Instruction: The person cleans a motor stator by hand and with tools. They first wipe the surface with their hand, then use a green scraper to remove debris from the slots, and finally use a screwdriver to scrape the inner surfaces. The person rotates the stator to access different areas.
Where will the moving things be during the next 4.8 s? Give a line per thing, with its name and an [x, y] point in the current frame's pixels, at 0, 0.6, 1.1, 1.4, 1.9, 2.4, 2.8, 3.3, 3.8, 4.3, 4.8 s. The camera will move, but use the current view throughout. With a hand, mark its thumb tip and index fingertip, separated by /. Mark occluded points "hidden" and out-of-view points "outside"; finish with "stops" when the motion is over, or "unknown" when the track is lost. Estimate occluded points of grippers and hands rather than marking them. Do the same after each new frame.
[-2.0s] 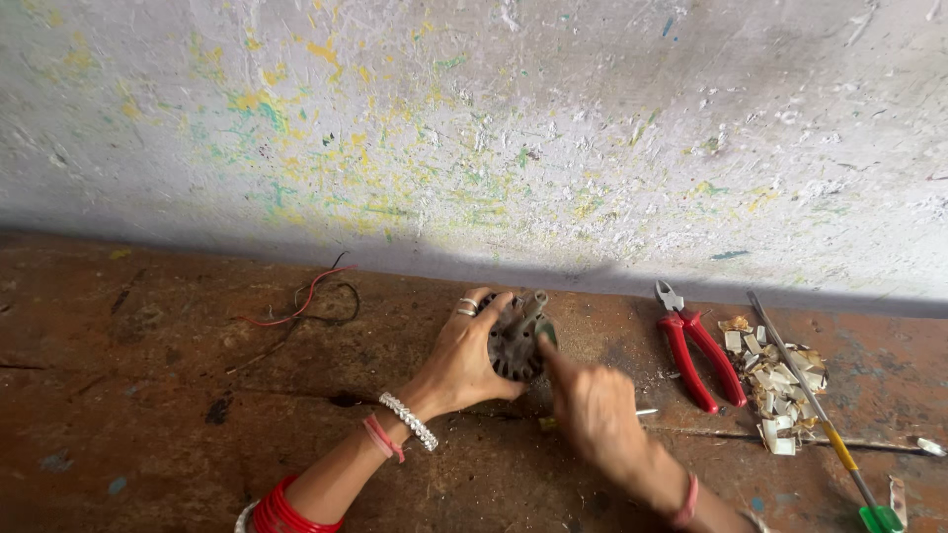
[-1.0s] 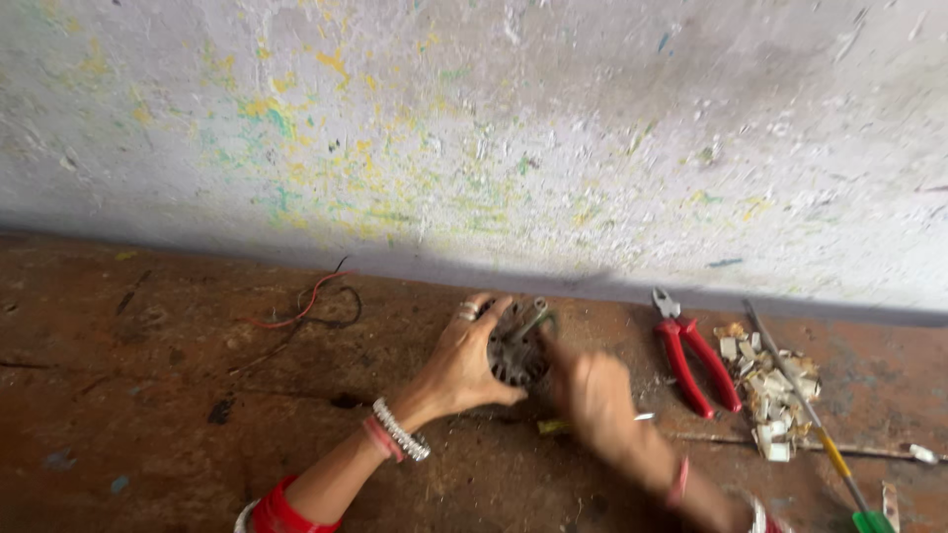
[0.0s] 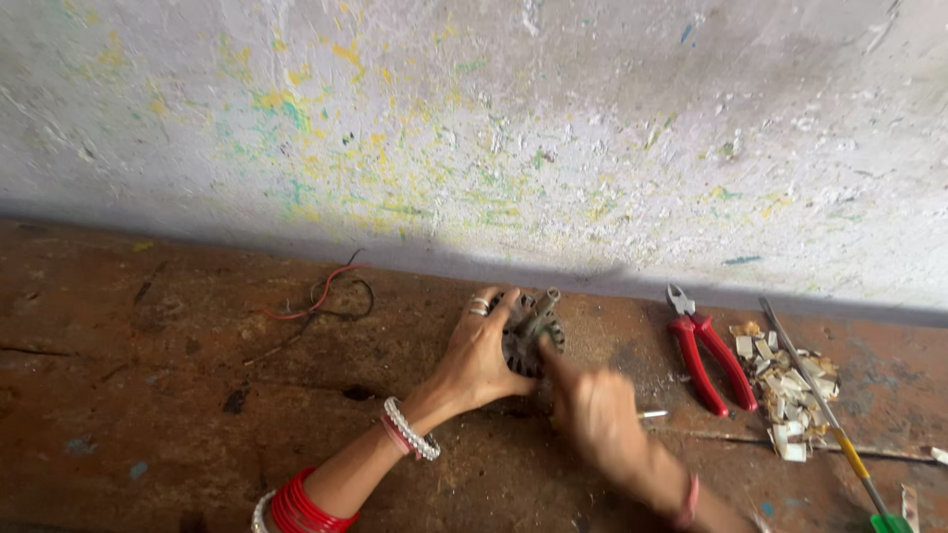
dark green scraper: [545, 343] [547, 337] [572, 337] [594, 316] [548, 326] [543, 337] [561, 318] [562, 324] [587, 312] [540, 332] [532, 321]
right hand: [558, 359]/[551, 329] [564, 358]/[556, 325] [570, 356]/[574, 321] [606, 340]/[601, 308] [565, 369]/[553, 327] [562, 369]/[548, 326] [572, 370]/[561, 328] [571, 357]/[564, 324] [599, 345]/[591, 319] [564, 358]/[544, 319] [571, 352]/[546, 314]

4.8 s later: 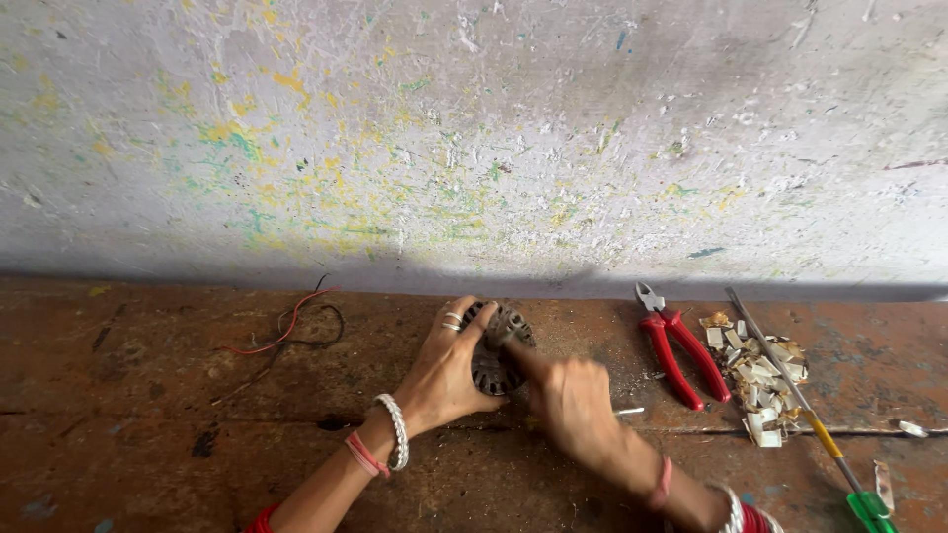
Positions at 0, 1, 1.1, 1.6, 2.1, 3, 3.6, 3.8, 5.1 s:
dark green scraper: [502, 336] [544, 314] [527, 332] [532, 325] [517, 337] [517, 320] [512, 323] [507, 337] [504, 329]
left hand: [504, 410]/[494, 303] [499, 419]/[499, 318] [492, 417]/[496, 311] [519, 409]/[473, 303] [511, 404]/[480, 305] [507, 402]/[474, 301] [510, 405]/[472, 299] [506, 404]/[475, 296] [505, 407]/[477, 287]
right hand: [543, 364]/[515, 327] [556, 344]/[544, 317] [548, 357]/[534, 331] [552, 355]/[541, 312] [550, 358]/[527, 323] [546, 364]/[521, 330] [539, 368]/[515, 328] [540, 364]/[518, 330] [535, 360]/[507, 328]

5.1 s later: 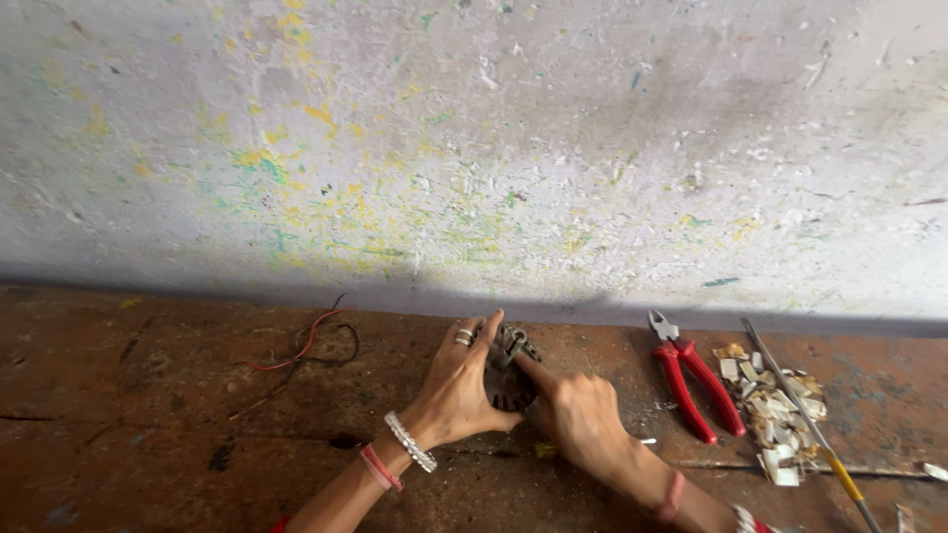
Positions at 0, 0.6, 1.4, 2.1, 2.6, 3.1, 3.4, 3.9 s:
dark green scraper: [517, 349] [521, 331] [524, 327] [522, 362] [533, 358] [520, 370] [504, 338] [513, 352]
right hand: [547, 382]/[521, 349] [550, 365]/[518, 326] [552, 362]/[528, 332] [562, 397]/[526, 364] [560, 393]/[533, 353] [551, 406]/[523, 365] [544, 372]/[523, 353] [551, 382]/[525, 352]

